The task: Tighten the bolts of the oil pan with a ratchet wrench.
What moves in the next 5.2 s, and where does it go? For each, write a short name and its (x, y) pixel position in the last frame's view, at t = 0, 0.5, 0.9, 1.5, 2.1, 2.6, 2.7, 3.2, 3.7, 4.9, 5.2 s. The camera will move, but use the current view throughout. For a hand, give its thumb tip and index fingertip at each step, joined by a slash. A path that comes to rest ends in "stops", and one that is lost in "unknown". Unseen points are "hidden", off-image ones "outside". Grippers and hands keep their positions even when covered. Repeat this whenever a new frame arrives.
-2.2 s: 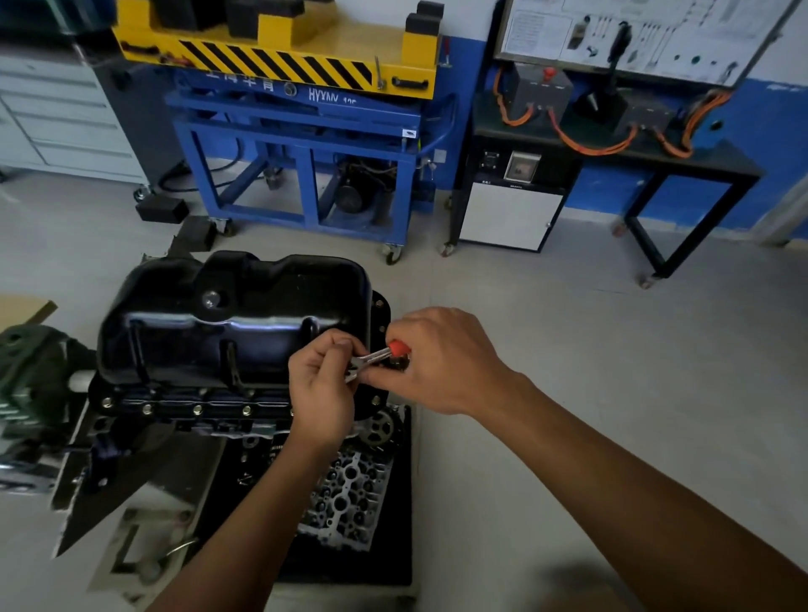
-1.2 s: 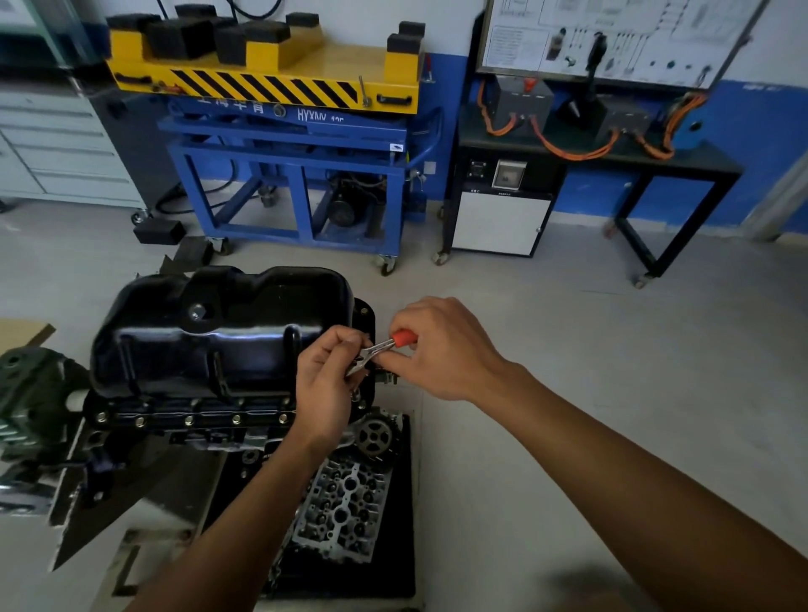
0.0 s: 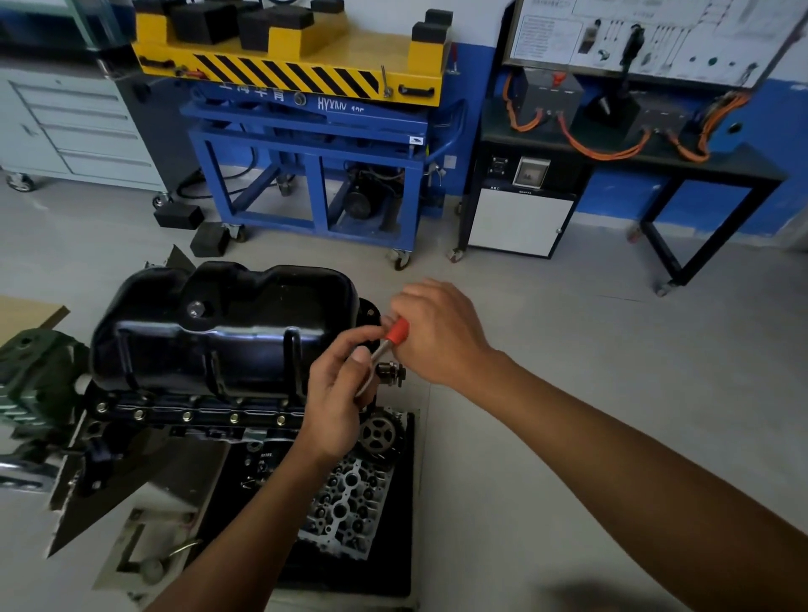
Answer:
ratchet wrench with red handle: (389, 339) (406, 352) (417, 317) (413, 320) (408, 360) (394, 369) (403, 343) (411, 319) (411, 326) (418, 285) (400, 302)
left hand: (367, 341)/(387, 330) (382, 352)/(393, 367) (386, 312)/(405, 321) (376, 299)/(394, 316) (392, 346)/(384, 355) (382, 356)/(365, 347) (385, 347)/(365, 341) (398, 330)/(374, 337) (393, 329)/(367, 325) (399, 282)/(383, 278) (380, 285)/(373, 281)
right hand: (392, 324)/(408, 332) (407, 337)/(422, 344) (422, 310)/(443, 319) (420, 316)/(436, 325) (405, 363)/(435, 376) (389, 382)/(408, 388) (406, 346)/(420, 353) (413, 314)/(435, 320) (414, 320)/(441, 330) (422, 279)/(445, 295) (397, 304)/(423, 321)

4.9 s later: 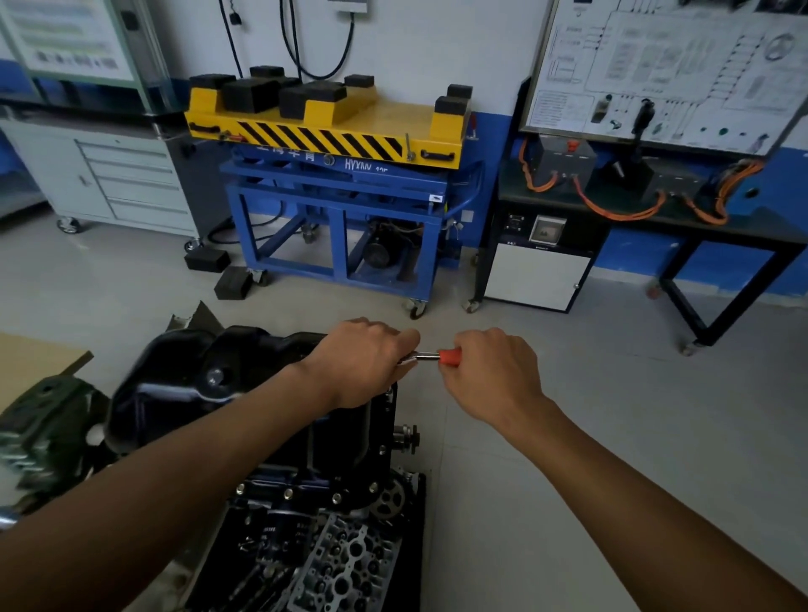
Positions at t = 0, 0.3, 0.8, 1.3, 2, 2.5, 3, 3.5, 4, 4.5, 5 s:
ratchet wrench with red handle: (438, 357) (419, 375) (427, 356) (423, 341) (425, 334) (429, 309) (428, 313) (422, 302) (418, 309) (410, 276) (388, 285)
left hand: (419, 354)/(402, 349) (398, 355)/(392, 352) (407, 376)/(394, 351) (413, 355)/(385, 366) (413, 347)/(391, 351) (412, 317)/(398, 319) (407, 317)/(392, 320) (411, 318)/(395, 320) (406, 321)/(385, 327) (405, 297)/(370, 298) (374, 277)/(341, 297)
right hand: (441, 350)/(466, 370) (416, 378)/(442, 398) (425, 348)/(447, 360) (433, 338)/(445, 347) (437, 330)/(452, 338) (439, 301)/(452, 315) (428, 302)/(447, 321) (418, 295)/(430, 300) (419, 301)/(436, 306) (407, 276)/(418, 285) (389, 282)/(400, 291)

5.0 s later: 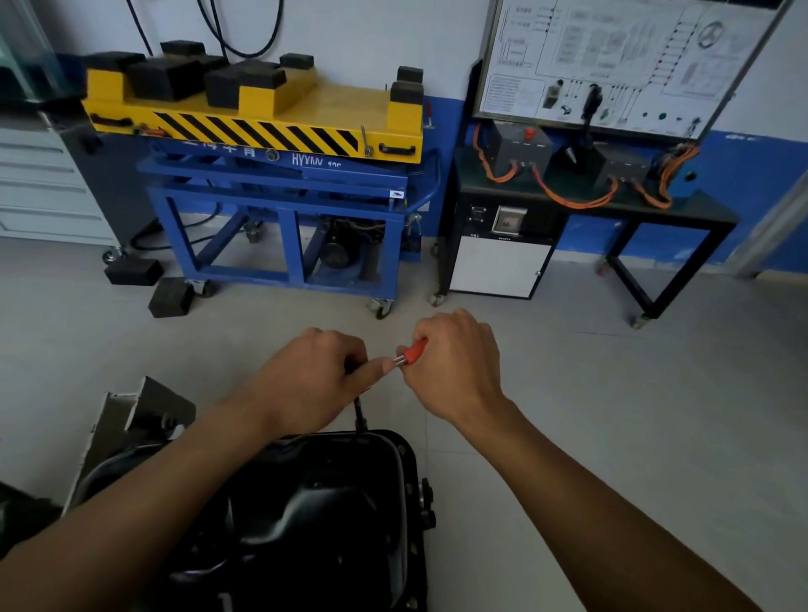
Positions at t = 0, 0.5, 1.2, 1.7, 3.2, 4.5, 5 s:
ratchet wrench with red handle: (405, 358) (407, 360) (402, 364) (422, 391) (374, 371) (349, 359) (307, 353)
left hand: (391, 357)/(351, 387) (390, 357)/(355, 388) (398, 379)/(377, 394) (408, 387)/(374, 414) (347, 359)/(336, 395) (349, 371)/(291, 396) (293, 350)/(251, 392)
right hand: (400, 347)/(418, 362) (403, 353)/(419, 363) (396, 348)/(411, 360) (430, 388)/(451, 400) (373, 361)/(399, 383) (354, 350)/(375, 364) (320, 352)/(336, 359)

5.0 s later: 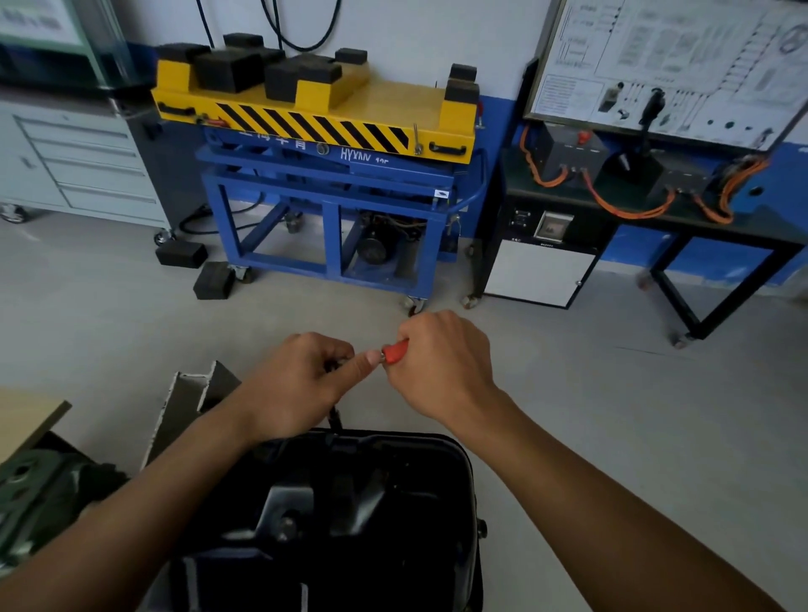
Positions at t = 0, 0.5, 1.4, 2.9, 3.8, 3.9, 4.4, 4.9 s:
ratchet wrench with red handle: (385, 355) (376, 366) (362, 360) (367, 377) (310, 354) (310, 354) (311, 387) (316, 350)
left hand: (379, 352)/(331, 389) (371, 365)/(321, 399) (350, 355)/(317, 396) (349, 391)/(345, 400) (298, 373)/(274, 382) (297, 373)/(270, 381) (296, 353)/(270, 397) (322, 364)/(292, 396)
right hand: (393, 354)/(413, 363) (382, 361)/(402, 373) (368, 355)/(391, 366) (373, 364)/(389, 374) (318, 346)/(334, 356) (316, 345)/(334, 356) (306, 402)/(343, 404) (311, 294)/(339, 339)

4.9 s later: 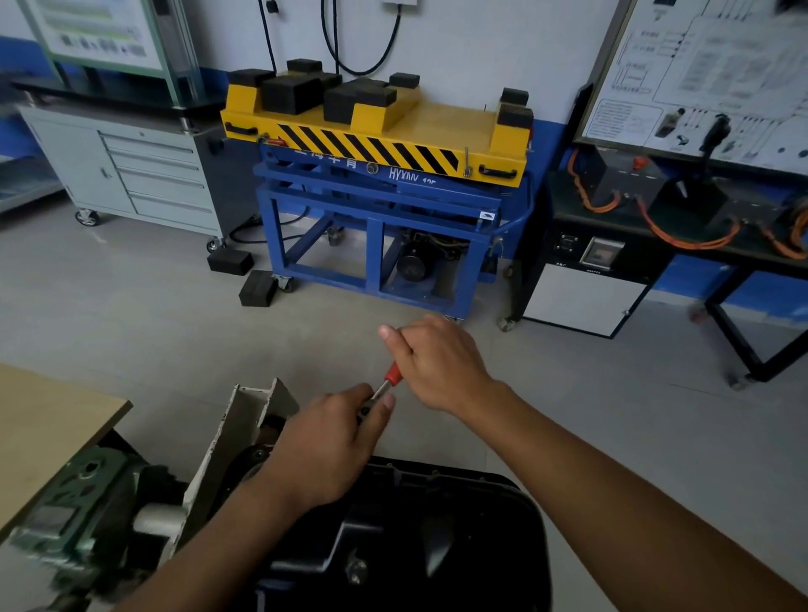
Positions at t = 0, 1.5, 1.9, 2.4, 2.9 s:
ratchet wrench with red handle: (388, 381) (401, 420) (244, 376) outside outside
left hand: (395, 397)/(363, 427) (388, 429)/(371, 440) (211, 408)/(219, 421) outside outside
right hand: (384, 323)/(407, 369) (430, 375)/(437, 422) (323, 312)/(313, 310) outside outside

